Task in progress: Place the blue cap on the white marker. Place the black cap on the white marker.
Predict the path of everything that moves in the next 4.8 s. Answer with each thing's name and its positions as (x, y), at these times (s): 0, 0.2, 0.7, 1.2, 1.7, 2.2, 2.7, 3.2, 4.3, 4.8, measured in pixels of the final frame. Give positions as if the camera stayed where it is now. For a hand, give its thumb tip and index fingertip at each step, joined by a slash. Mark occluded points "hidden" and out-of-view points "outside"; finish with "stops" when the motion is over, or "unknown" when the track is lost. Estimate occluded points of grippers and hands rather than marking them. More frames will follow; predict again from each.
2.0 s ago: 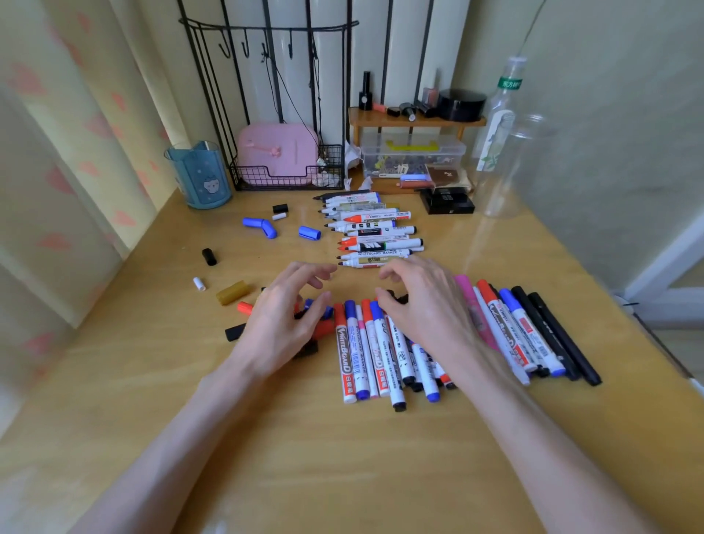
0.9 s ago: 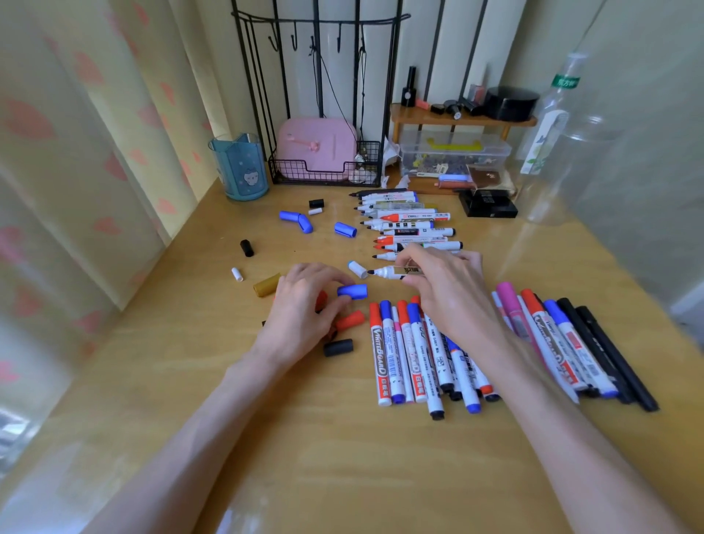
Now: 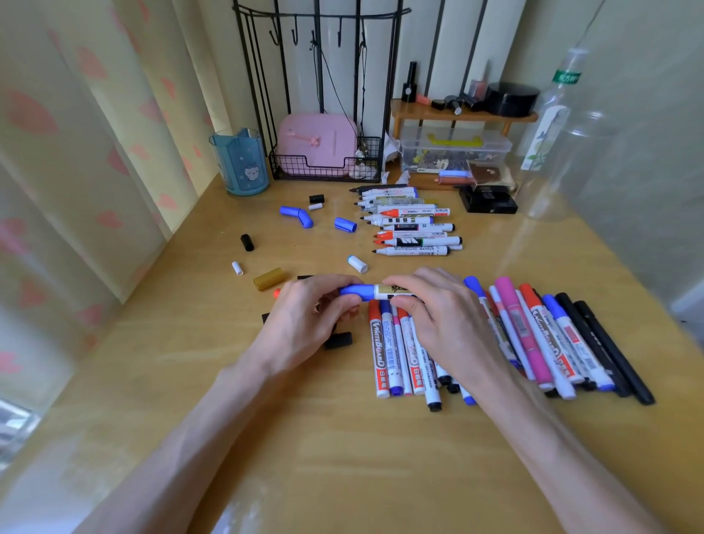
white marker with gold label: (394, 292) (394, 292) (384, 289) (406, 287) (463, 312) (456, 309) (461, 337) stops
blue cap: (357, 292) (358, 291) (354, 289) (365, 278) (455, 291) (448, 292) stops
white marker with black label: (420, 241) (420, 241) (420, 241) (420, 241) (420, 241) (420, 241) (420, 241) (406, 240) (407, 283) (403, 294)
black cap: (308, 280) (308, 280) (308, 280) (308, 280) (308, 280) (308, 280) (308, 280) (308, 280) (355, 284) (362, 292)
left hand: (354, 292)/(361, 289) (355, 293)/(363, 289) (351, 289)/(359, 292) (366, 283)/(373, 261) (400, 305)/(407, 273) (378, 297)/(389, 269) (342, 284)/(350, 260) (299, 279)/(301, 261) (352, 291)/(356, 280) (359, 298)/(363, 284)
right hand: (400, 298)/(389, 281) (400, 297)/(389, 281) (407, 295)/(387, 275) (395, 291)/(397, 279) (453, 304)/(467, 295) (434, 292)/(444, 273) (418, 248)/(411, 222) (408, 247)/(406, 226) (422, 295)/(410, 269) (409, 301)/(401, 276)

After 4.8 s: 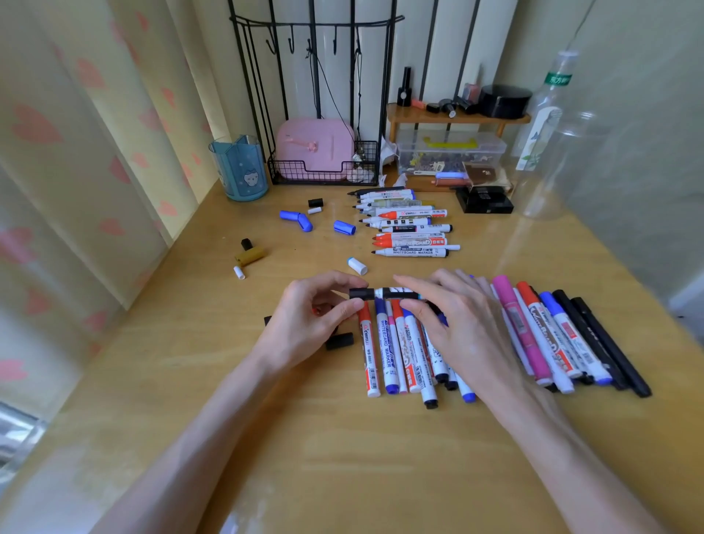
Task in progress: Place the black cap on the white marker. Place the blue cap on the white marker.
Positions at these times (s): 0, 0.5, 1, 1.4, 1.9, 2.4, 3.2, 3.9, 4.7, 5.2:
white marker with black label: (403, 294) (395, 295) (393, 293) (467, 272) (441, 312) (444, 321) (440, 335) stops
black cap: (362, 293) (365, 295) (365, 294) (435, 246) (426, 290) stops
thin white marker with blue band: (450, 248) (450, 248) (450, 248) (450, 248) (450, 248) (450, 248) (434, 248) (423, 249) (412, 257) (398, 241)
small white cap: (315, 210) (315, 210) (315, 210) (315, 210) (315, 210) (315, 210) (315, 210) (315, 210) (315, 211) (331, 213)
white whiteboard marker with black tip: (411, 252) (411, 252) (411, 252) (411, 252) (411, 252) (411, 252) (410, 251) (396, 289) stops
left hand: (359, 299)/(363, 284) (363, 294)/(370, 294) (367, 293)/(372, 291) (390, 303)/(390, 258) (418, 326)/(409, 282) (409, 318)/(403, 288) (338, 280)/(345, 259) (326, 263)/(335, 246) (311, 211)/(306, 205) (331, 216)/(334, 207)
right hand: (408, 300)/(400, 276) (410, 303)/(402, 286) (408, 301)/(398, 283) (457, 273)/(461, 254) (430, 299)/(444, 296) (430, 305)/(448, 319) (427, 248)/(422, 239) (425, 257)/(428, 246) (419, 260)/(423, 251) (401, 244)/(403, 237)

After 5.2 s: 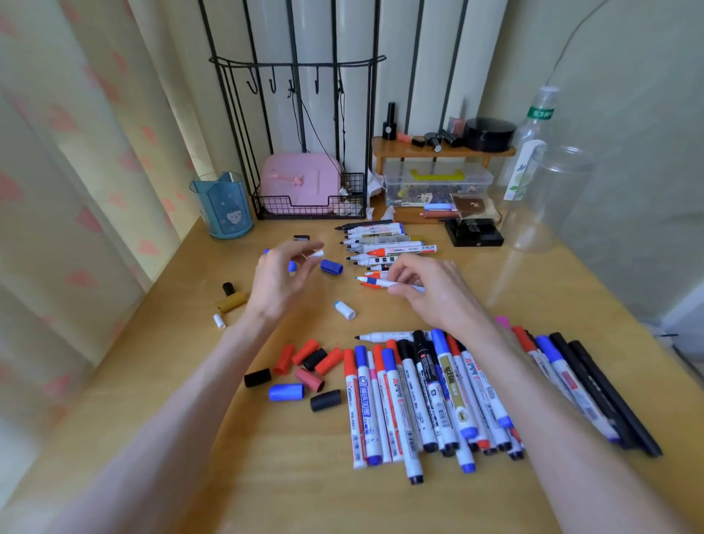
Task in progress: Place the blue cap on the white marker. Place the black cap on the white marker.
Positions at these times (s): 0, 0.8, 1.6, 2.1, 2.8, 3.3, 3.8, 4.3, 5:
thin white marker with blue band: (387, 284) (386, 350) (381, 369) (391, 374) (412, 371) hidden hidden hidden hidden
small white cap: (317, 254) (333, 361) (339, 374) (344, 367) hidden hidden hidden hidden hidden
white whiteboard marker with black tip: (387, 336) (387, 336) (387, 336) (387, 336) (387, 336) (387, 336) (388, 325) (384, 309) (397, 345)
dark grey cap: (326, 401) (326, 401) (326, 401) (326, 401) (326, 401) (326, 401) (326, 401) (326, 401) (328, 387)
left hand: (317, 259)/(320, 249) (337, 363)/(340, 357) (346, 375)/(349, 367) (347, 365)/(356, 363) (326, 358)/(338, 333) (290, 340)/(303, 321) (282, 338)/(294, 319) (288, 349)/(294, 335) (331, 392)/(335, 379)
right hand: (390, 288)/(392, 280) (400, 352)/(388, 343) (389, 368)/(379, 352) (388, 374)/(383, 366) (409, 365)/(412, 356) (377, 341)/(376, 318) (391, 306)/(389, 301) (391, 312)/(386, 300) (414, 350)/(402, 340)

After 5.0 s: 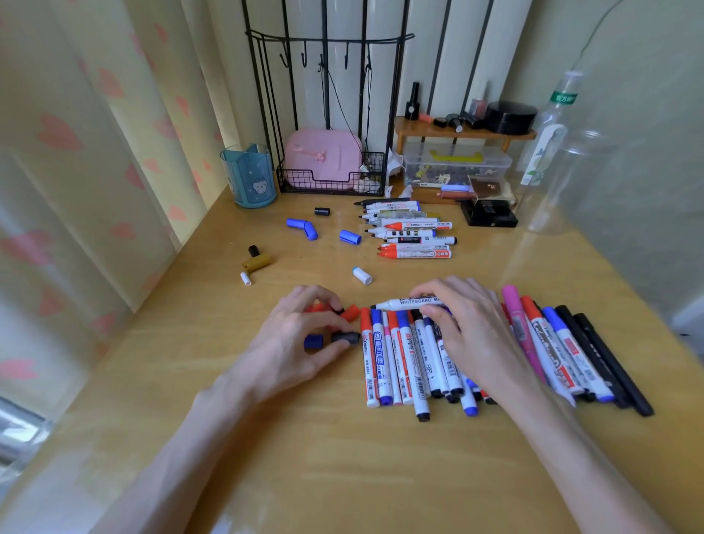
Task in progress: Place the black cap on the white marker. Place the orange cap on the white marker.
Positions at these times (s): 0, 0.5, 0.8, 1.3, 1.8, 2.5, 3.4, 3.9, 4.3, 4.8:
white whiteboard marker with black tip: (411, 303) (397, 310) (390, 319) (416, 298) (410, 302) (405, 304) (388, 315) (426, 309) (425, 356) (425, 354)
dark grey cap: (345, 338) (348, 316) (350, 323) (322, 314) hidden hidden hidden hidden hidden hidden
black cap: hidden hidden hidden hidden (331, 314) (352, 308) (355, 315) (406, 286) (414, 310) (413, 309)
left hand: (349, 341)/(353, 330) (348, 322)/(352, 309) (355, 325)/(362, 308) (326, 317)/(332, 304) (346, 318)/(331, 305) (354, 314)/(352, 304) (357, 314)/(364, 309) (389, 316)/(388, 276) (390, 323)/(394, 297) (352, 294)/(357, 273)
right hand: (427, 309)/(416, 299) (415, 311)/(401, 303) (405, 319)/(392, 310) (435, 306)/(424, 294) (427, 308)/(416, 297) (422, 305)/(409, 297) (413, 316)/(397, 300) (420, 313)/(440, 324) (416, 323)/(449, 346) (394, 275)/(402, 246)

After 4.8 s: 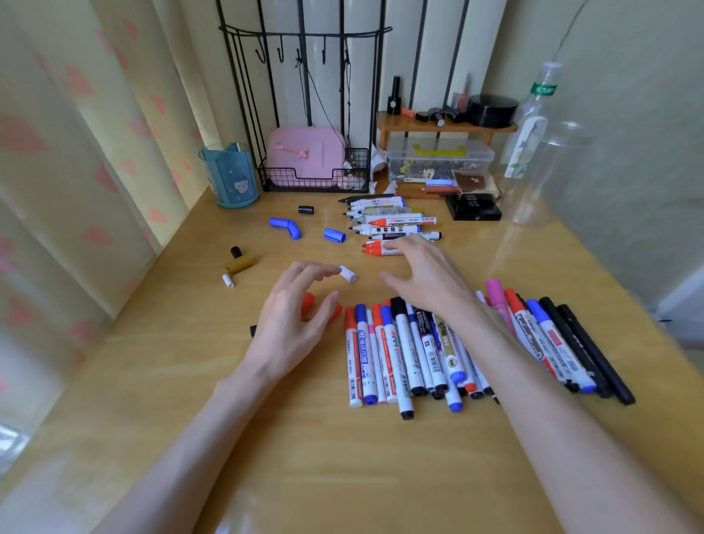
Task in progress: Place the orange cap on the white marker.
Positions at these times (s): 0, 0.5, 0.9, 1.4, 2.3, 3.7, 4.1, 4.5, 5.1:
white marker with orange tip: (385, 249) (392, 263) (393, 272) (389, 263) (378, 309) (442, 336) (437, 343) (438, 337) (438, 337)
orange cap: (331, 315) (331, 315) (331, 311) (329, 293) (347, 310) (425, 294) stops
second white marker with orange tip: hidden (380, 257) (380, 257) (380, 257) (380, 257) (380, 257) (380, 257) (380, 257) (381, 276)
left hand: (335, 293)/(340, 272) (316, 304)/(311, 288) (324, 318)/(316, 310) (321, 302)/(319, 292) (342, 313)/(346, 303) (362, 321)/(362, 283) (359, 320)/(363, 289) (337, 307)/(342, 280) (313, 298)/(321, 272)
right hand: (378, 272)/(386, 242) (393, 268)/(398, 255) (399, 268)/(399, 263) (398, 267)/(396, 258) (389, 309)/(379, 296) (422, 309)/(430, 286) (418, 306)/(423, 298) (392, 270)/(392, 248) (400, 267)/(395, 269)

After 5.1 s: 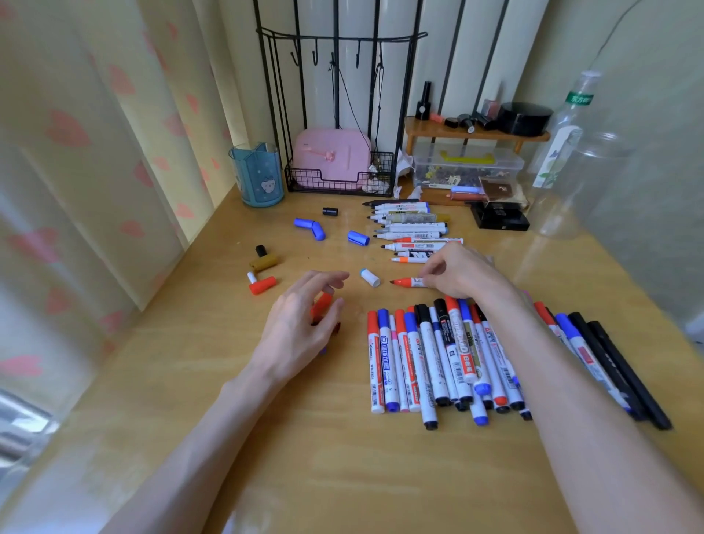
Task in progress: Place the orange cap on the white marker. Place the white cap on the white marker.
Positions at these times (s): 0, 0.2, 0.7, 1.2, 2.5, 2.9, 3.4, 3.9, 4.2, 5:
second white marker with orange tip: (416, 283) (416, 284) (407, 262) (416, 303) (421, 306) (421, 305) (419, 305) (404, 316) (401, 315) (452, 355)
orange cap: (322, 305) (322, 305) (322, 305) (322, 305) (322, 305) (339, 318) (367, 308) (383, 320) (382, 321) (450, 312)
dull red cap: hidden (330, 324) (330, 324) (329, 321) (357, 329) (356, 335) (356, 335) (356, 335) (356, 335) hidden
left hand: (338, 301)/(347, 275) (309, 291)/(320, 268) (327, 301)/(316, 300) (340, 325)/(333, 318) (358, 331)/(352, 320) (335, 315)/(327, 306) (357, 314)/(353, 304) (368, 317)/(368, 314) (369, 317)/(370, 314) (367, 314)/(376, 295)
right hand: (424, 274)/(419, 276) (423, 276)/(419, 275) (421, 259)/(412, 254) (424, 299)/(415, 297) (435, 304)/(419, 293) (434, 302)/(419, 291) (436, 304)/(417, 292) (424, 319)/(401, 300) (435, 326)/(402, 300) (436, 315)/(442, 305)

